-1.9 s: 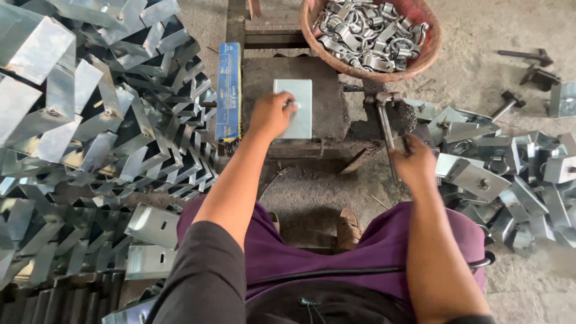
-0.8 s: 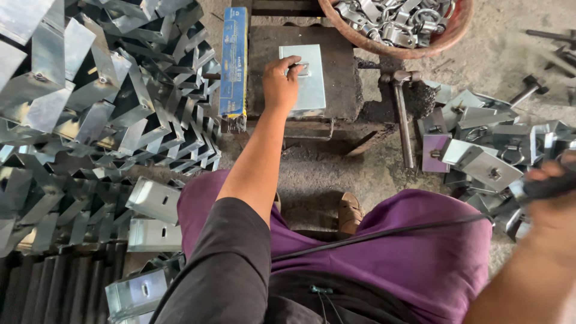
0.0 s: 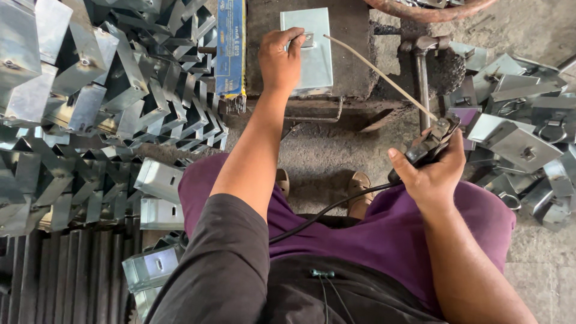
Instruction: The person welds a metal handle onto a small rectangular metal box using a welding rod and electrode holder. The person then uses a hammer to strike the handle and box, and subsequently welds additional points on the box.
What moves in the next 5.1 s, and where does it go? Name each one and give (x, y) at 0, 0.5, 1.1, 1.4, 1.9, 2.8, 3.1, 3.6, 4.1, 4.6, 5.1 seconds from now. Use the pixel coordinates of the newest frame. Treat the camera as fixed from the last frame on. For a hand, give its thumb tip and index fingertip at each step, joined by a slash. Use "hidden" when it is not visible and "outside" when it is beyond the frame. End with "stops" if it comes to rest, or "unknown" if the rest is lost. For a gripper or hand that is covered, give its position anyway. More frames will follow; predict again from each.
electrode holder with welding rod: (428, 147) (427, 150) (420, 150) (423, 149) (422, 150) (424, 149) (422, 149) (432, 145) (420, 147) (424, 148) (448, 132)
left hand: (303, 37)/(300, 31) (304, 37)/(300, 31) (304, 37)/(301, 31) (304, 36)/(301, 31) (302, 36)/(300, 30) (298, 35)/(298, 32) (302, 36)/(301, 33) (303, 36)/(300, 31) (302, 36)/(302, 32) (303, 35)/(301, 31) (292, 36)/(286, 26)
right hand: (392, 151)/(427, 138) (393, 154)/(425, 141) (389, 155)/(419, 140) (390, 155)/(419, 143) (389, 156)/(419, 144) (390, 156)/(418, 145) (387, 156)/(416, 144) (396, 149)/(426, 140) (387, 153)/(416, 139) (393, 150)/(424, 136) (420, 131)/(447, 119)

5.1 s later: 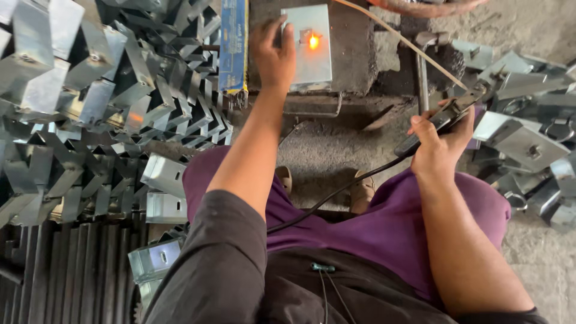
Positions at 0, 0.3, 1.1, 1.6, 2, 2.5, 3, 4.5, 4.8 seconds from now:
small rectangular metal box: (307, 46) (303, 50) (313, 46) (311, 61) (308, 63) (314, 56) (315, 53) (318, 59) (324, 60)
electrode holder with welding rod: (445, 117) (452, 117) (470, 120) (473, 125) (456, 131) (452, 122) (452, 125) (461, 125) (476, 131)
left hand: (291, 30)/(284, 20) (322, 82)/(277, 61) (276, 86)/(321, 84) (282, 91)/(273, 31) (271, 101)/(263, 38) (268, 93)/(267, 38) (271, 94)/(266, 37) (274, 93)/(267, 32) (326, 125)/(316, 103)
right hand: (417, 117)/(444, 104) (436, 110)/(457, 99) (463, 111)/(482, 101) (457, 119)/(472, 106) (433, 127)/(457, 102) (432, 128)/(450, 106) (433, 125)/(449, 106) (443, 120)/(465, 101) (455, 143)/(482, 109)

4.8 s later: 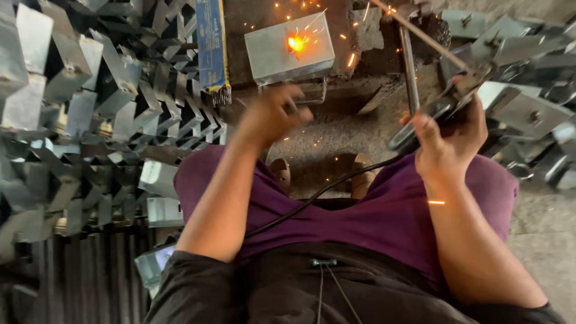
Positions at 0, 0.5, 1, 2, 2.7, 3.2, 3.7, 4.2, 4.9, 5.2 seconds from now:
electrode holder with welding rod: (441, 108) (304, 181) (290, 166) (292, 164) (289, 161) (292, 159) (290, 160) (289, 158) (571, 163) (525, 196)
left hand: (302, 115)/(292, 94) (324, 144)/(326, 130) (332, 142)/(330, 138) (338, 139)/(336, 129) (336, 144)/(338, 133) (333, 144)/(335, 134) (334, 142)/(335, 134) (332, 145)/(334, 132) (285, 82)/(253, 34) (278, 86)/(264, 19)
right hand: (420, 122)/(447, 86) (295, 195)/(303, 153) (286, 185)/(288, 144) (291, 183)/(292, 143) (287, 183)/(285, 141) (291, 180)/(289, 143) (288, 183)/(287, 142) (287, 180)/(285, 140) outside/(575, 136) (546, 188)/(533, 189)

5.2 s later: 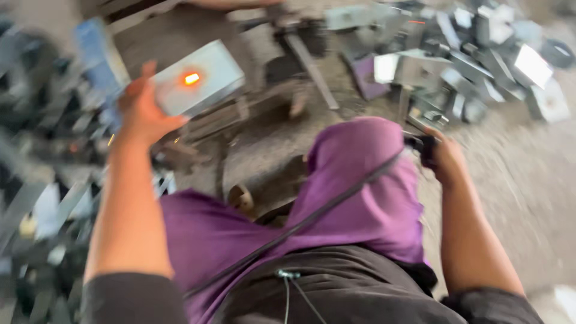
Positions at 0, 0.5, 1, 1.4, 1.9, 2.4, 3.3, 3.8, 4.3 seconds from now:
small rectangular metal box: (196, 81) (259, 106) (454, 75) hidden hidden hidden hidden hidden hidden
small rectangular metal box: hidden hidden hidden hidden outside outside (225, 121) (244, 125) (276, 109)
left hand: (187, 122)/(149, 64) (262, 115)/(272, 71) (283, 136)/(282, 105) (65, 255)/(53, 260) outside (61, 322)/(76, 320) (181, 132)/(184, 124) (265, 23)/(253, 8) outside
right hand: (430, 133)/(423, 137) (435, 140)/(437, 153) (459, 128)/(458, 133) (290, 68)/(295, 64) (219, 122)/(222, 115) (197, 150)/(200, 140) (277, 93)/(279, 89) (246, 155)/(245, 131) (258, 132)/(258, 105)

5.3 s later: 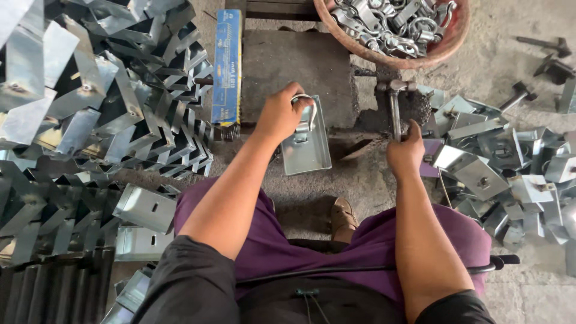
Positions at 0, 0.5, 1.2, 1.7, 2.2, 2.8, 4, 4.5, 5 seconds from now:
small rectangular metal box: (304, 137) (306, 136) (307, 130) (307, 125) (310, 128) (296, 101) (302, 90) (299, 93) (298, 94)
metal ring handle with clip: (303, 119) (307, 120) (305, 116) (298, 109) (302, 115) (297, 97) (303, 83) (300, 86) (298, 87)
metal-handled hammer: (396, 112) (413, 89) (373, 142) (331, 160) (353, 125) (392, 114) (390, 119) stops
electrode holder with welding rod: hidden hidden hidden hidden hidden hidden (543, 254) (422, 172) (397, 169)
left hand: (311, 98)/(301, 96) (314, 103)/(308, 103) (309, 102)/(304, 97) (290, 98)/(286, 95) (295, 102)/(288, 96) (300, 134)/(300, 124) (298, 77)/(297, 72) (294, 81)/(293, 77) (294, 84)/(293, 80)
right hand: (394, 139)/(412, 120) (411, 137)/(416, 125) (365, 185)/(375, 168) (336, 187)/(344, 178) (355, 154)/(364, 139) (396, 146)/(402, 129) (536, 228)/(537, 220) (415, 154)/(436, 147) (374, 167)/(398, 158)

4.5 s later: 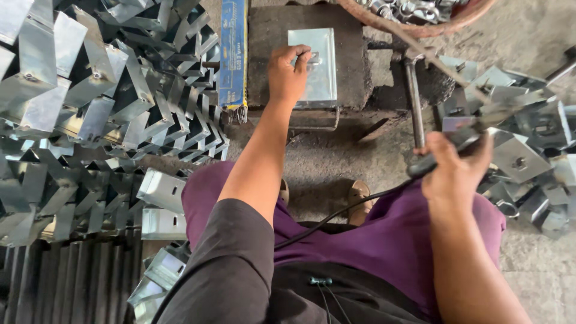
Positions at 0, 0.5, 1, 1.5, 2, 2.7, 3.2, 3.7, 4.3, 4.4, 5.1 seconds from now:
small rectangular metal box: (313, 67) (313, 68) (314, 67) (314, 65) (312, 67) (312, 66) (314, 67) (306, 71) (308, 63) (310, 67) (307, 79)
metal ring handle with clip: (314, 59) (312, 60) (312, 59) hidden hidden hidden hidden (306, 64) (314, 55) (308, 54) (309, 76)
electrode holder with welding rod: (448, 151) (420, 148) (417, 150) (416, 144) (413, 146) (414, 142) (412, 142) (433, 126) (445, 132) (448, 134) (446, 136)
left hand: (308, 54)/(307, 50) (308, 57)/(306, 52) (308, 56)/(307, 52) (302, 53)/(305, 49) (303, 55)/(304, 50) (301, 55)/(301, 53) (302, 56)/(301, 54) (320, 96)/(279, 78) (267, 92)/(293, 87) (268, 100)/(309, 98) (276, 114)/(273, 58)
right hand: (440, 132)/(466, 123) (394, 145)/(422, 135) (392, 148)/(416, 136) (391, 147)/(415, 134) (389, 148)/(414, 134) (389, 144)/(413, 133) (390, 146)/(415, 131) (422, 115)/(438, 111) (438, 122)/(453, 115) (442, 121)/(456, 116) (445, 121)/(452, 119)

